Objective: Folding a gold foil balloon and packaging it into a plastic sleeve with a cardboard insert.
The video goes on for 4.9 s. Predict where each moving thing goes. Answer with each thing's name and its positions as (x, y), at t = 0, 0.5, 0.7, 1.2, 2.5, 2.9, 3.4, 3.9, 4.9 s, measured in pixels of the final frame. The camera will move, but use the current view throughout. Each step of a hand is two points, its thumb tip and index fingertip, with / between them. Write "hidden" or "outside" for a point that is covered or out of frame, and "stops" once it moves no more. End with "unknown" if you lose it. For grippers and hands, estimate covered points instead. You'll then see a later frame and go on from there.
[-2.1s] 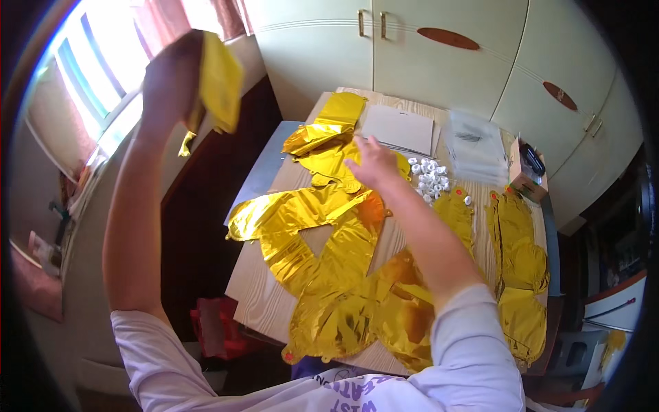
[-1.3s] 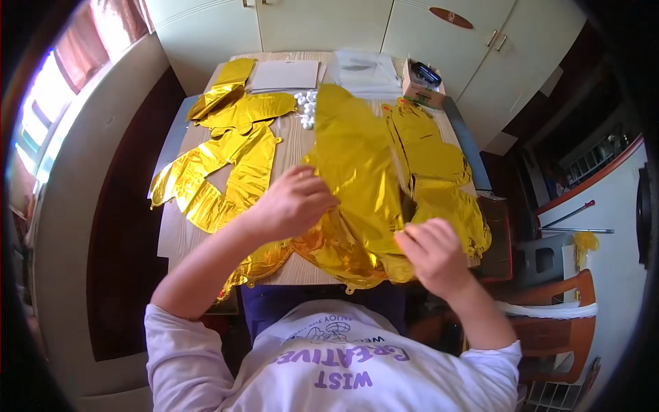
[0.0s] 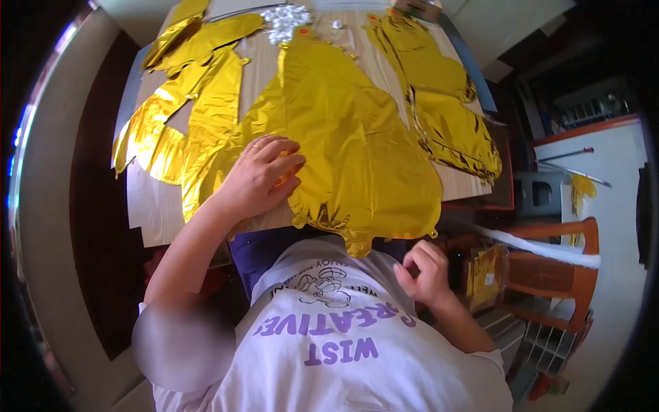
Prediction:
gold foil balloon with rounded lobes: (338, 149) (347, 144) (347, 149) (347, 148) (352, 147) (348, 141) (340, 129) stops
left hand: (294, 180)/(302, 158) (302, 174)/(308, 149) (321, 171)/(327, 142) (317, 175)/(326, 144) (323, 186)/(336, 148) (330, 190)/(346, 156) (325, 193)/(344, 155) (326, 181)/(346, 154) (347, 185)/(367, 167)
right hand: (395, 268)/(401, 258) (410, 212)/(408, 202) (411, 205)/(414, 195) (407, 211)/(407, 203) (404, 218)/(403, 214) (403, 214)/(405, 211) (367, 234)/(365, 206) (372, 207)/(367, 184) (379, 226)/(372, 209)

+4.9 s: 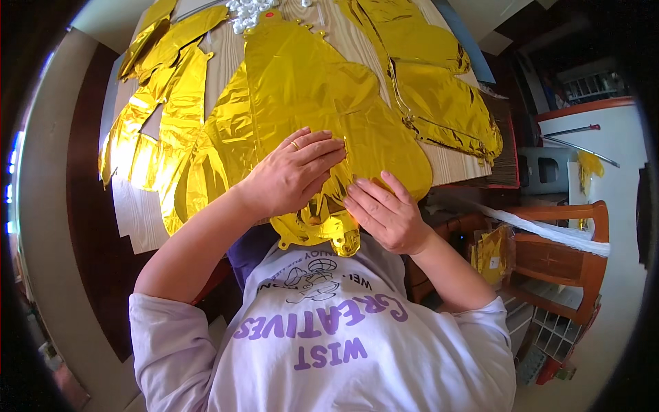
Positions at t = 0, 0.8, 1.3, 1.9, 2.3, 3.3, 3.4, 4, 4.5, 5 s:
gold foil balloon with rounded lobes: (312, 115) (306, 109) (299, 101) (295, 93) (295, 93) (308, 124) (307, 126) (300, 126) stops
left hand: (323, 175)/(343, 153) (295, 141)/(300, 117) (298, 144)/(303, 117) (299, 144)/(306, 116) (298, 142)/(301, 113) (248, 187)/(247, 159) (248, 187)/(246, 159) (292, 238)/(298, 208) (285, 221)/(283, 190) (285, 219)/(291, 194)
right hand: (361, 218)/(352, 199) (378, 159)/(358, 120) (346, 78)/(353, 69) (336, 103)/(326, 76) (337, 110)/(325, 75) (344, 100)/(332, 65) (343, 102)/(331, 66) (340, 100)/(327, 68) (358, 100)/(356, 82) (338, 236)/(333, 212)

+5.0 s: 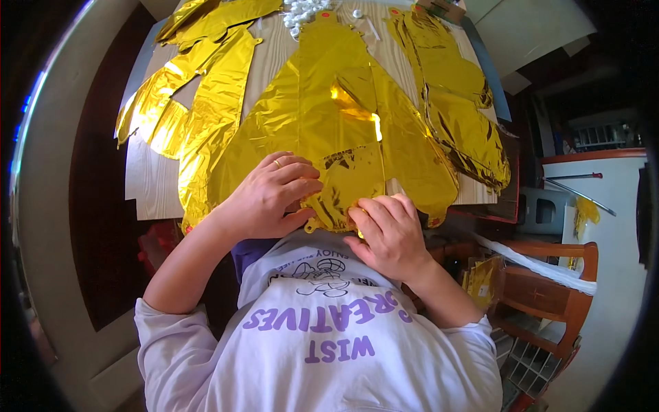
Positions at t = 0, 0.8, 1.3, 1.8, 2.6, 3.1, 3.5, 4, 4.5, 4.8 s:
gold foil balloon with rounded lobes: (338, 129) (336, 134) (336, 132) (336, 130) (340, 130) (339, 128) (340, 118) (342, 104) stops
left hand: (308, 212)/(320, 188) (310, 221)/(319, 210) (320, 201)/(321, 195) (307, 199)/(321, 185) (334, 171)/(313, 154) (329, 168)/(309, 154) (321, 91)/(320, 78) (321, 92)/(318, 77) (319, 53)/(316, 48) (317, 52)/(313, 47)
right hand: (354, 237)/(356, 212) (362, 220)/(360, 206) (358, 227)/(352, 211) (357, 212)/(358, 207) (355, 216)/(360, 192) (351, 87)/(356, 86) (343, 38)/(350, 26) (347, 35)/(347, 29) (359, 41)/(360, 37) (358, 38)/(360, 35)

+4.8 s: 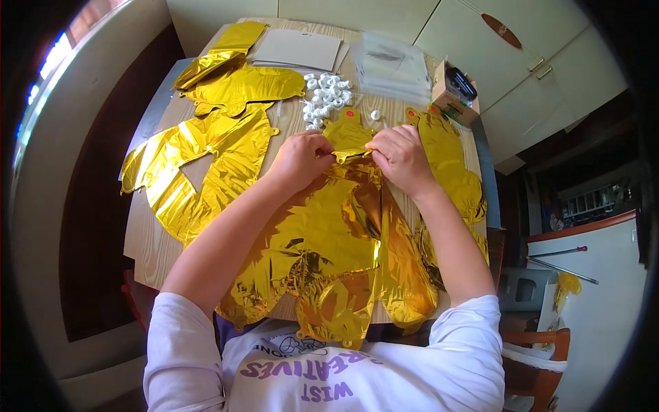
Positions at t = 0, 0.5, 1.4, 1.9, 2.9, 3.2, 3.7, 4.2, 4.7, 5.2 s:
gold foil balloon with rounded lobes: (343, 221) (343, 220) (345, 240) (347, 241) (349, 238) (349, 242) (358, 252) (355, 259) (348, 193) (343, 191)
triangular gold foil balloon with red sticker: (283, 247) (283, 247) (283, 247) (283, 247) (283, 247) (283, 247) (283, 247) (401, 286) (350, 280) (344, 267)
left hand: (330, 158)/(326, 150) (332, 155)/(327, 134) (310, 299)/(324, 255) (314, 300)/(326, 256) (335, 255)/(340, 209) (338, 253)/(336, 208) (343, 279)/(356, 228) (340, 276)/(357, 229) (317, 257)/(354, 224) (327, 249)/(336, 225)
right hand: (372, 151)/(374, 149) (369, 141)/(374, 137) (374, 252)/(378, 218) (379, 243)/(376, 217) (372, 247)/(376, 220) (371, 247)/(374, 219) (394, 252)/(403, 236) (412, 324)/(410, 316) (379, 285)/(381, 270) (357, 268)/(369, 236)

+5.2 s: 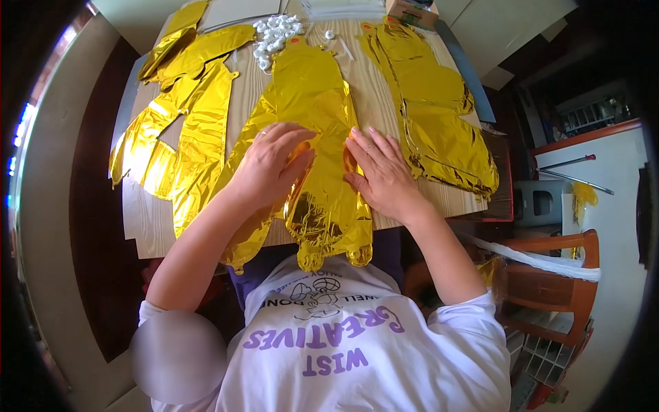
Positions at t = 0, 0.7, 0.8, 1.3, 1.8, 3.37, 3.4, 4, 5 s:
gold foil balloon with rounded lobes: (307, 98) (303, 84) stops
triangular gold foil balloon with red sticker: (324, 165) (293, 176) (289, 179) (312, 179) (309, 165) (317, 167) (316, 167) (316, 164) (316, 158)
left hand: (307, 159)/(310, 133) (231, 269)/(245, 274) (231, 265)/(240, 262) (317, 250)/(318, 229) (294, 205)/(266, 165) (285, 184)/(287, 154) (285, 185)/(287, 155) (287, 186)/(289, 154) (280, 145)/(278, 120)

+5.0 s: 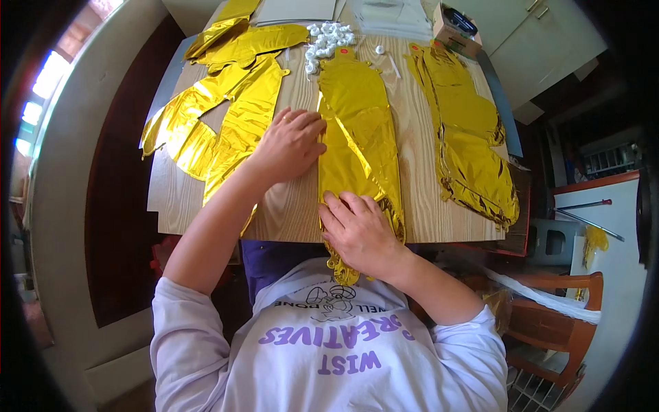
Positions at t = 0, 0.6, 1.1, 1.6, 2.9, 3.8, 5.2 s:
left hand: (322, 148)/(324, 123) (320, 111)/(315, 84) (346, 164)/(332, 121) (349, 165)/(333, 121) (350, 168)/(335, 121) (349, 168)/(336, 122) (381, 138)/(389, 122)
right hand: (329, 235)/(323, 208) (328, 231)/(323, 205) (321, 251)/(320, 218) (388, 176)/(388, 145) (393, 181)/(393, 152) (386, 193)/(387, 166) (389, 200)/(387, 171)

